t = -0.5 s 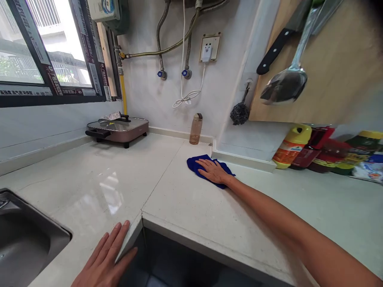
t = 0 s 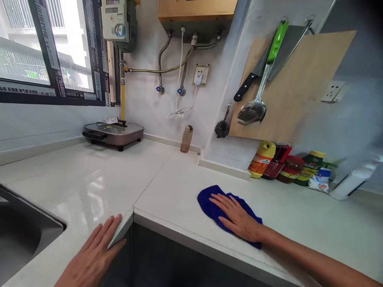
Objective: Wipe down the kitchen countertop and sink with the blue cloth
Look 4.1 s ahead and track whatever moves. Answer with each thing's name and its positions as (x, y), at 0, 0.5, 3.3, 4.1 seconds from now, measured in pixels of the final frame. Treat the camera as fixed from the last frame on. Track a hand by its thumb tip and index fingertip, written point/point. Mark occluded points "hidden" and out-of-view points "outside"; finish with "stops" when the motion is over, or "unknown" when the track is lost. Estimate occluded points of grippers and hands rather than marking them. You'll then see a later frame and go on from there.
blue cloth: (227, 213) (204, 221) (225, 183) (216, 223)
left hand: (107, 252)/(129, 241) (111, 251)/(127, 239) (110, 247)/(122, 219) (112, 247)/(119, 219)
right hand: (219, 219)/(209, 200) (201, 244)/(185, 220) (210, 180)/(213, 173) (208, 236)/(196, 214)

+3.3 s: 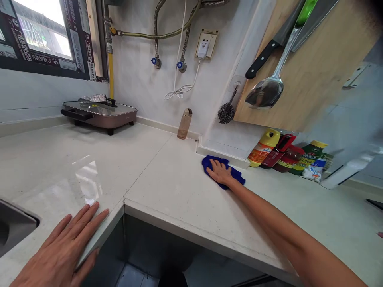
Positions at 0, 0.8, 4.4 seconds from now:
blue cloth: (223, 171) (214, 216) (186, 158)
right hand: (207, 168)/(210, 161) (206, 230)/(193, 206) (179, 155)/(178, 150)

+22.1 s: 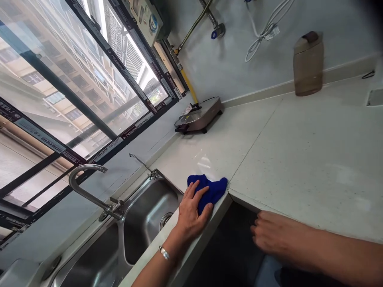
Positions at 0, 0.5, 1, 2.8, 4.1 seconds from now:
blue cloth: (206, 191) (204, 176) (183, 155) (232, 169) hidden
left hand: (211, 206)/(209, 189) (205, 187)/(205, 177) (188, 159)/(184, 154) (226, 286)/outside unknown
right hand: (270, 246)/(278, 254) (271, 252)/(278, 257) (263, 251)/(270, 253) (240, 165)/(230, 165) unknown

